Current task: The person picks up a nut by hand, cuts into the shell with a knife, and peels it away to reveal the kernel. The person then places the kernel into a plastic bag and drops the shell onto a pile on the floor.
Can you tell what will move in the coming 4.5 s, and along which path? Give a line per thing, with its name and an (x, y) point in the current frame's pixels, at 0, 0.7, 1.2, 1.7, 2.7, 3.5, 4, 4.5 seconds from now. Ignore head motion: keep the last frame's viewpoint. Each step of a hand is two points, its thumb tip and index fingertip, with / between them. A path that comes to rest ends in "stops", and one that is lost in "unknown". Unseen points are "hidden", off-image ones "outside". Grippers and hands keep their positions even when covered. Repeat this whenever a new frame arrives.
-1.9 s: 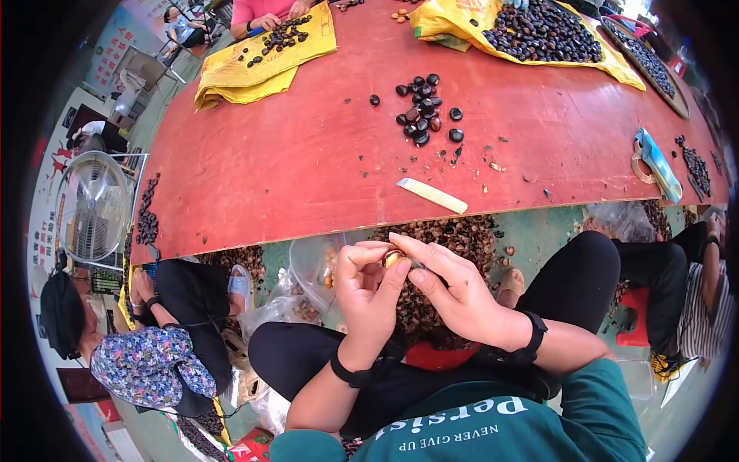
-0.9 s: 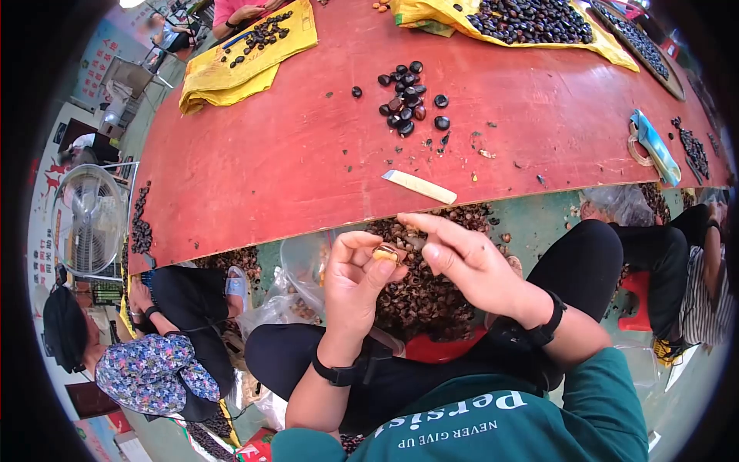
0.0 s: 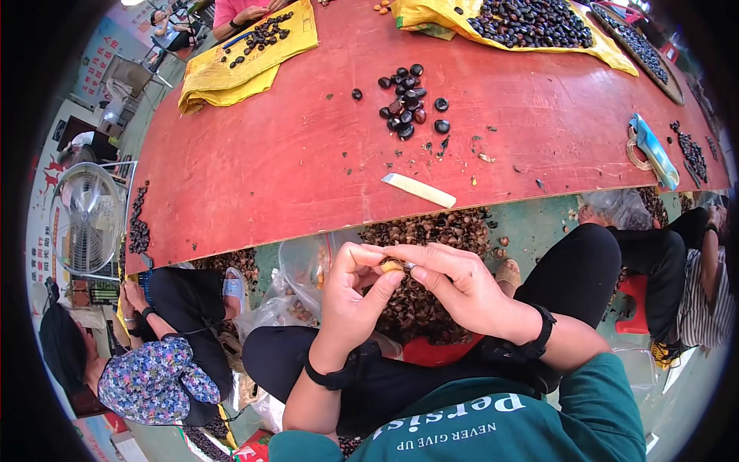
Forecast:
dark nut with yellow kernel: (441, 126) (441, 126) (441, 126) (441, 126) (441, 126) (425, 151) (399, 183) (398, 187)
cream-colored utility knife: (420, 191) (420, 191) (420, 191) (420, 191) (421, 189) (479, 185) (438, 197) (427, 200)
small metal peeling blade: (411, 267) (417, 259) (414, 268) (414, 257) (438, 193) (489, 186) (447, 200) (431, 209)
left hand: (397, 275)/(380, 262) (403, 270)/(388, 250) (401, 270)/(387, 255) (398, 267)/(383, 252) (356, 204)/(358, 200) (426, 161)/(421, 140) (399, 194)/(396, 175) (396, 196)/(394, 180)
right hand: (417, 271)/(394, 249) (422, 266)/(402, 240) (419, 274)/(399, 249) (423, 263)/(401, 245) (433, 204)/(448, 193) (486, 198)/(489, 188) (441, 206)/(436, 178) (432, 217)/(422, 183)

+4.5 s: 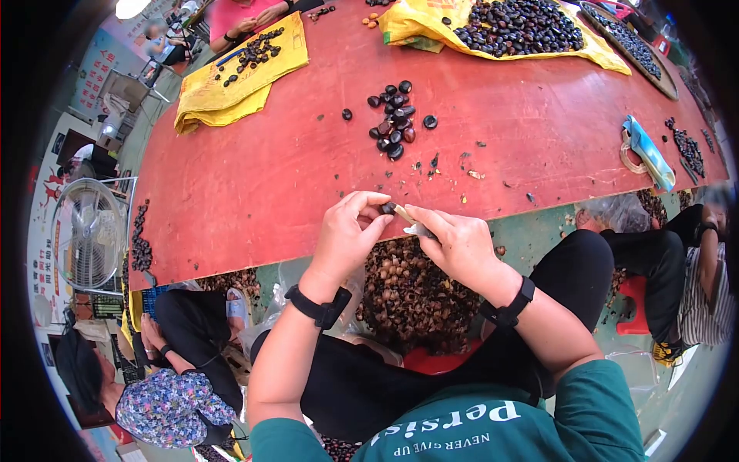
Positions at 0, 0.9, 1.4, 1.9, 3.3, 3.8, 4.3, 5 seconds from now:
dark nut with yellow kernel: (388, 209) (386, 207) (377, 204) (363, 255) (362, 268) (398, 292) (372, 261) (376, 265)
cream-colored utility knife: (416, 223) (414, 227) (421, 211) (444, 187) stops
small metal peeling blade: (420, 231) (418, 242) (430, 217) (397, 260) hidden hidden (427, 263) (396, 272)
left hand: (386, 218)/(384, 202) (385, 215)/(382, 199) (379, 211)/(371, 195) (368, 271)/(349, 238) (375, 275)/(358, 258) (403, 300)/(395, 282) (373, 271)/(368, 245) (370, 276)/(366, 255)
right hand: (422, 238)/(410, 206) (423, 252)/(414, 217) (435, 223)/(428, 206) (404, 273)/(383, 232) (388, 281)/(367, 254) (414, 238)/(398, 219) (414, 274)/(407, 251) (402, 281)/(379, 249)

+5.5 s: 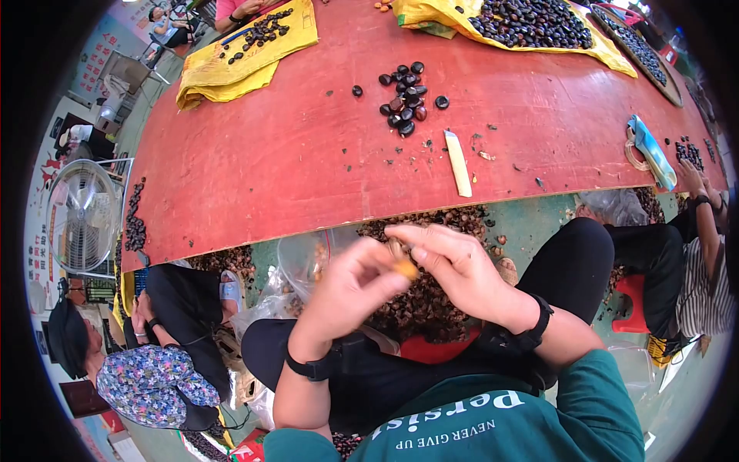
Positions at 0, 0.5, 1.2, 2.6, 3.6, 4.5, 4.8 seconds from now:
dark nut with yellow kernel: (405, 269) (382, 238) (384, 233) (390, 239) (388, 241) (417, 259) (414, 258)
small metal peeling blade: (401, 248) (438, 237) (411, 245) hidden (414, 247) (451, 240) (448, 244)
left hand: (402, 279)/(399, 261) (382, 250)/(375, 223) (386, 245)/(376, 222) (389, 246)/(382, 219) (396, 251)/(377, 232) (414, 268)/(405, 250) (421, 268)/(406, 248)
right hand: (419, 248)/(396, 226) (420, 244)/(415, 226) (413, 256)/(394, 213) (429, 241)/(412, 209) (417, 256)/(397, 227) (425, 246)/(423, 242) (424, 245)/(423, 245)

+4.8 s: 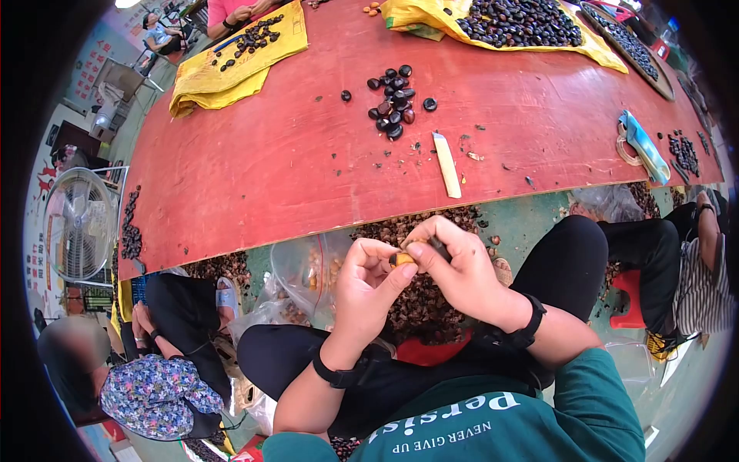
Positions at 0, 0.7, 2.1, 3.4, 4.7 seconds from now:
dark nut with yellow kernel: (403, 260) (402, 263) (393, 266) (383, 250) hidden
small metal peeling blade: (436, 246) (436, 249) (411, 256) (405, 249) (436, 229)
left hand: (410, 270)/(395, 251) (410, 271)/(393, 253) (399, 281)/(379, 248) (385, 264)/(371, 242) (304, 261)/(285, 252)
right hand: (412, 248)/(411, 247) (406, 266)/(418, 254) (411, 261)/(389, 238) (411, 257)/(383, 235) (424, 239)/(440, 232)

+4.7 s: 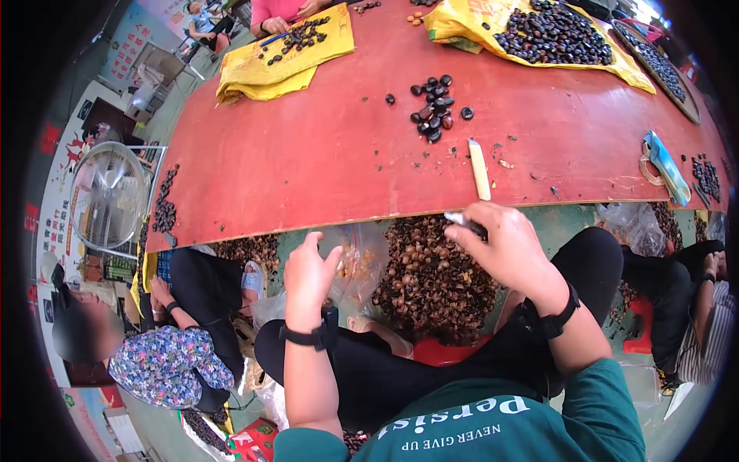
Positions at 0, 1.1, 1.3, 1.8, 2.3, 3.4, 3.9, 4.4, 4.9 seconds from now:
dark nut with yellow kernel: (424, 127) (421, 159) (414, 163) (409, 162) (410, 163) (421, 208) (412, 221) (418, 220) (407, 232)
cream-colored utility knife: (479, 169) (470, 173) (454, 181) (428, 174) (430, 179) (457, 175) stops
small metal peeling blade: (465, 223) (479, 175) (456, 180) (431, 180) (432, 187) (437, 222) (428, 231) (428, 234) (428, 237)
left hand: (339, 246)/(321, 236) (415, 168)/(415, 152) (410, 175)/(411, 158) (409, 174)/(405, 161) (410, 174)/(405, 161) (418, 228)/(409, 201) (413, 236)/(404, 218) (426, 235)/(403, 211) (419, 243)/(399, 225)
right hand: (454, 230)/(469, 226) (476, 183)/(480, 172) (456, 188)/(453, 168) (437, 188)/(429, 167) (441, 196)/(435, 176) (444, 233)/(426, 196) (434, 239)/(414, 209) (440, 238)/(422, 207) (434, 245)/(414, 220)

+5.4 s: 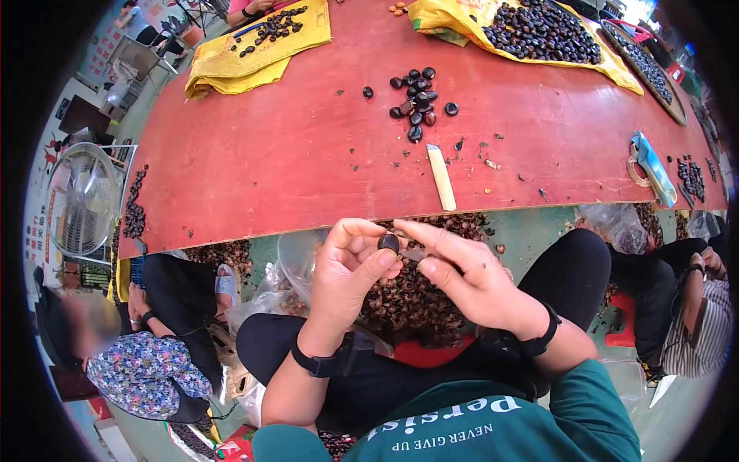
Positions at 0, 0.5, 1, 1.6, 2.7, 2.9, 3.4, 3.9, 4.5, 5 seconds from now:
dark nut with yellow kernel: (389, 244) (410, 265) (389, 240) (396, 243) (387, 232) (390, 235) (387, 242) (389, 250) (380, 231) (388, 241)
left hand: (387, 251)/(379, 231) (411, 277)/(398, 254) (389, 255)/(380, 224) (400, 258)/(387, 231) (387, 244)/(376, 216) (393, 247)/(378, 218) (393, 255)/(373, 232) (393, 259)/(381, 238) (380, 243)/(372, 215) (388, 251)/(383, 231)
right hand: (424, 267)/(402, 222) (431, 246)/(409, 223) (426, 260)/(410, 215) (424, 260)/(406, 225) (425, 253)/(411, 212) (421, 258)/(404, 217) (420, 263)/(400, 229) (420, 264)/(397, 236) (421, 254)/(406, 216) (420, 262)/(401, 226)

